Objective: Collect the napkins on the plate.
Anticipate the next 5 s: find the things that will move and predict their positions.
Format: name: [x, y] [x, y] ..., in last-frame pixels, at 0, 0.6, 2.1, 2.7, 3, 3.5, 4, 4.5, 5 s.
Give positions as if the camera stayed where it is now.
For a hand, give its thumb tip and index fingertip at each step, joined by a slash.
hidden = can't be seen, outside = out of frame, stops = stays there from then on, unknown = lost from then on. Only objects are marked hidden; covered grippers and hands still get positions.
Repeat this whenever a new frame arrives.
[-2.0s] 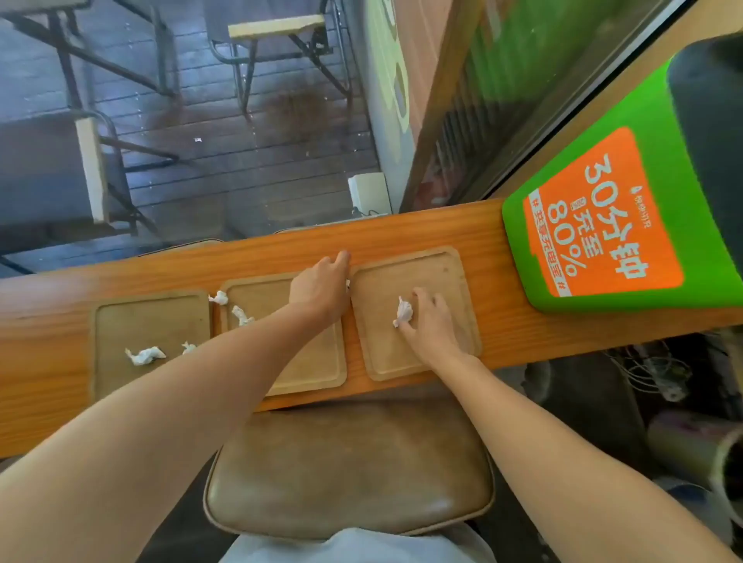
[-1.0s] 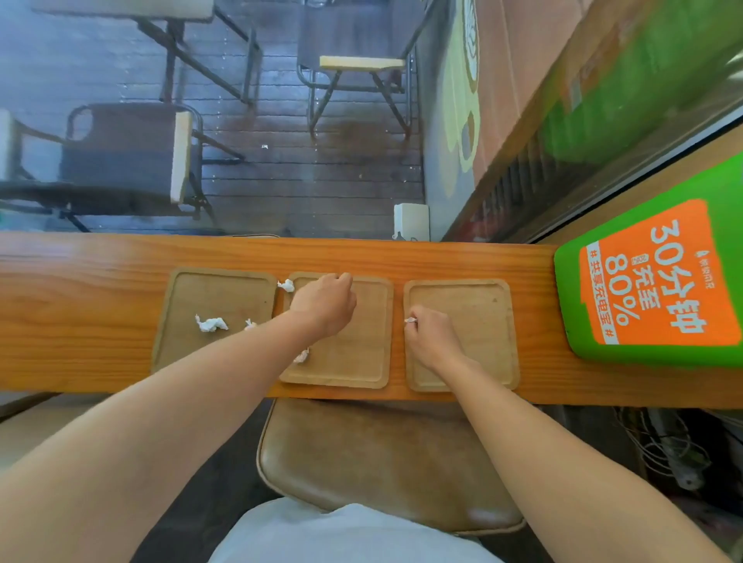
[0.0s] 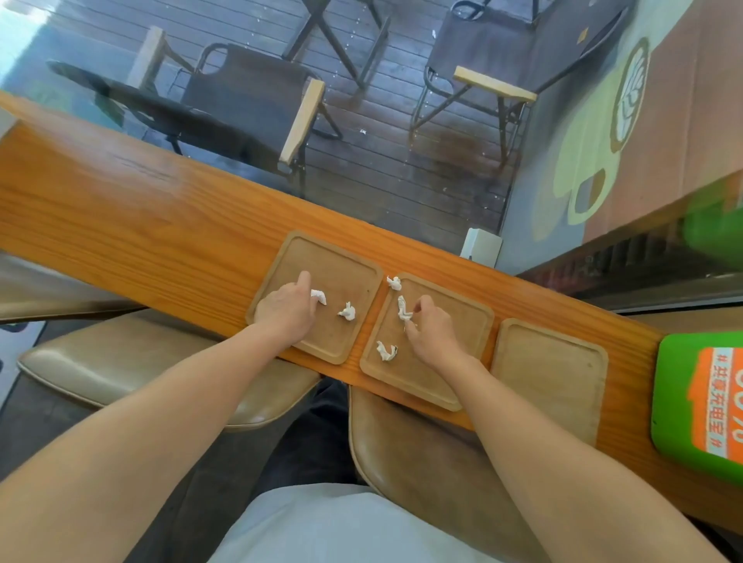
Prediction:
twisted white napkin: [403, 309] [403, 308] [410, 329] [394, 318] [394, 318] [417, 336] hidden hidden hidden
left hand: [313, 291]/[306, 293] [316, 296]/[305, 302] [355, 310]/[345, 298] [345, 320]/[336, 324] [339, 317]/[330, 324] [351, 335]/[347, 335] [373, 293]/[376, 289] [396, 282]/[392, 267] [407, 287]/[394, 277]
right hand: [408, 318]/[412, 313] [405, 313]/[408, 317] [412, 330]/[416, 323] [412, 328]/[413, 335] [393, 320]/[403, 304] [408, 334]/[418, 345] [422, 337]/[417, 343] [378, 340]/[402, 338] [389, 344]/[390, 353]

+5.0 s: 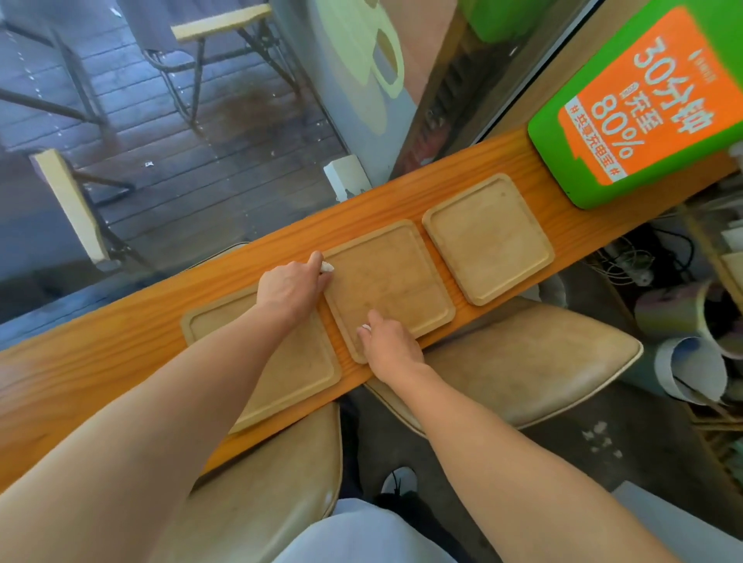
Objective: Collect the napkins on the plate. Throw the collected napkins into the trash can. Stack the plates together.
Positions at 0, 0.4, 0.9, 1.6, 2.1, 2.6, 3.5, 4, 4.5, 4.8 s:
crumpled white napkin: [326, 267] [377, 273] hidden hidden hidden hidden hidden hidden hidden hidden
left hand: [329, 266]/[312, 269] [374, 264]/[359, 286] [570, 319]/[569, 332] outside [664, 323]/[643, 313] [548, 298]/[540, 297] [551, 289]/[545, 284] [707, 302]/[689, 294] [655, 348]/[634, 346] [575, 339]/[562, 343]
right hand: [361, 323]/[368, 329] [430, 307]/[425, 309] [660, 344]/[641, 342] outside [722, 344]/[711, 349] [574, 311]/[570, 308] [597, 288]/[590, 289] outside [697, 315]/[687, 306] [639, 294]/[638, 295]

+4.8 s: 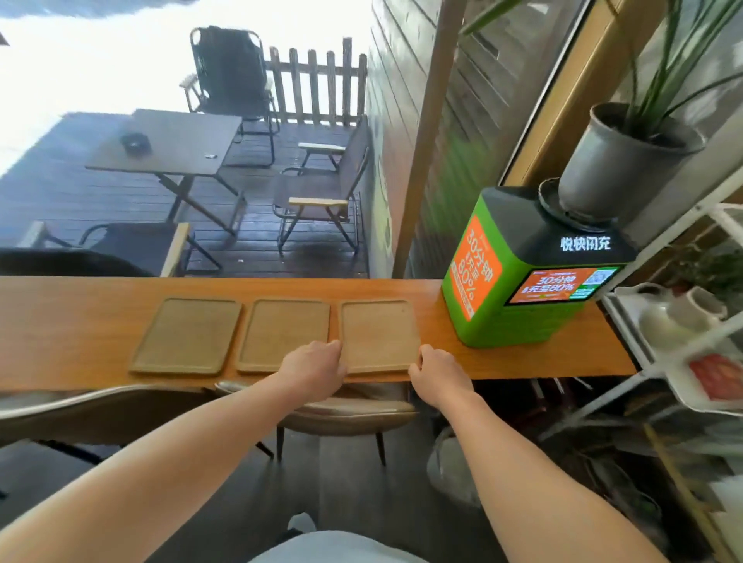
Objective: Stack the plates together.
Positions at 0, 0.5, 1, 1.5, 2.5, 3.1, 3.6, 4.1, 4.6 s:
light wooden square plate: [380, 335] [379, 336] [380, 348] [360, 341] [298, 343] [296, 343] [302, 344] [242, 338] [212, 350]
wooden square plate: [284, 335] [284, 335] [284, 335] [284, 335] [284, 335] [288, 331] [292, 334] [224, 328] [191, 338]
left hand: [343, 360]/[335, 361] [336, 340]/[331, 342] [351, 334]/[340, 343] [326, 313]/[315, 326] [257, 321]/[242, 329] [253, 326]/[247, 338] [250, 317]/[246, 336] [177, 306]/[182, 324] [143, 323]/[146, 339]
right hand: [414, 361]/[419, 367] [407, 345]/[413, 346] [400, 332]/[421, 338] [396, 315]/[398, 331] [314, 333]/[333, 336] [310, 327]/[328, 340] [329, 318]/[342, 339] [261, 318]/[281, 333] [228, 328]/[251, 337]

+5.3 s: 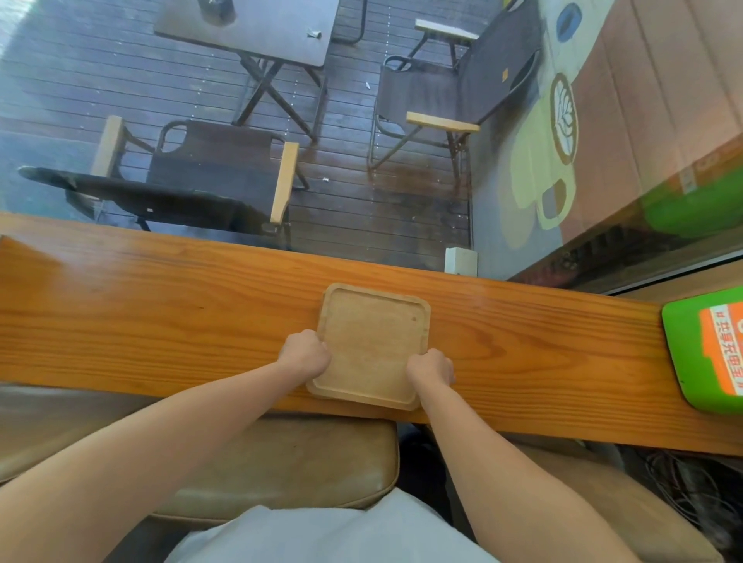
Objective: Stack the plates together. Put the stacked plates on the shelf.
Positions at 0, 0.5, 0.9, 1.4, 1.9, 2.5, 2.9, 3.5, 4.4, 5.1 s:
light wooden square plate: [370, 346] [371, 349] [375, 348] [377, 338] [390, 324] [524, 373] outside outside outside outside
wooden square plate: [369, 349] [371, 352] [374, 352] [376, 343] [389, 331] [532, 394] outside outside outside outside
dark wooden square plate: [368, 352] [369, 355] [372, 354] [372, 345] [386, 330] [513, 374] outside outside outside outside
left hand: [321, 341]/[316, 352] [339, 317]/[313, 337] [340, 311]/[322, 332] [325, 308]/[331, 327] [343, 273]/[343, 304] [484, 304]/[480, 329] outside outside outside outside
right hand: [425, 361]/[428, 358] [407, 335]/[416, 357] [412, 334]/[431, 356] [421, 337]/[423, 350] [436, 330]/[435, 341] [587, 397]/[564, 385] outside outside outside outside

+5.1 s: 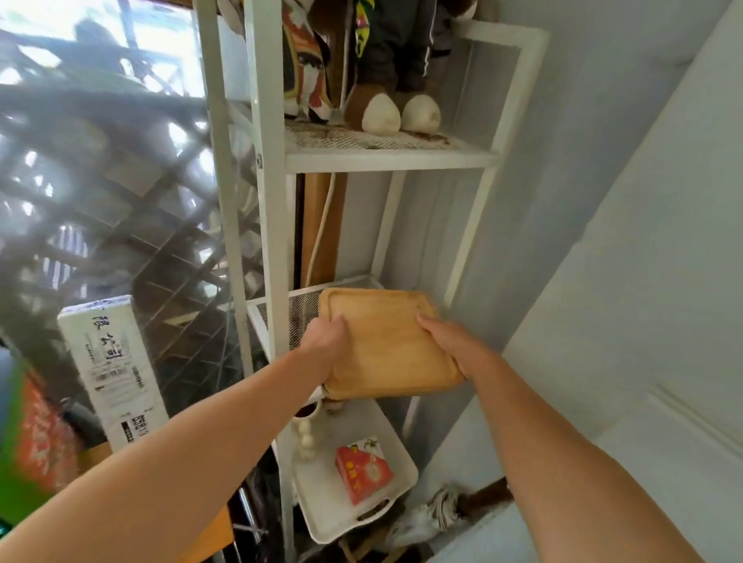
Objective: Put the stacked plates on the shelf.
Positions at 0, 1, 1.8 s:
light wooden square plate: [388, 341] [354, 324] [351, 328]
wooden square plate: [387, 345] [355, 327] [351, 331]
dark wooden square plate: [385, 347] [355, 329] [351, 334]
left hand: [338, 315]/[328, 328] [308, 316]/[298, 330] [317, 317]/[294, 314]
right hand: [413, 310]/[429, 328] [368, 297]/[375, 308] [385, 313]/[391, 305]

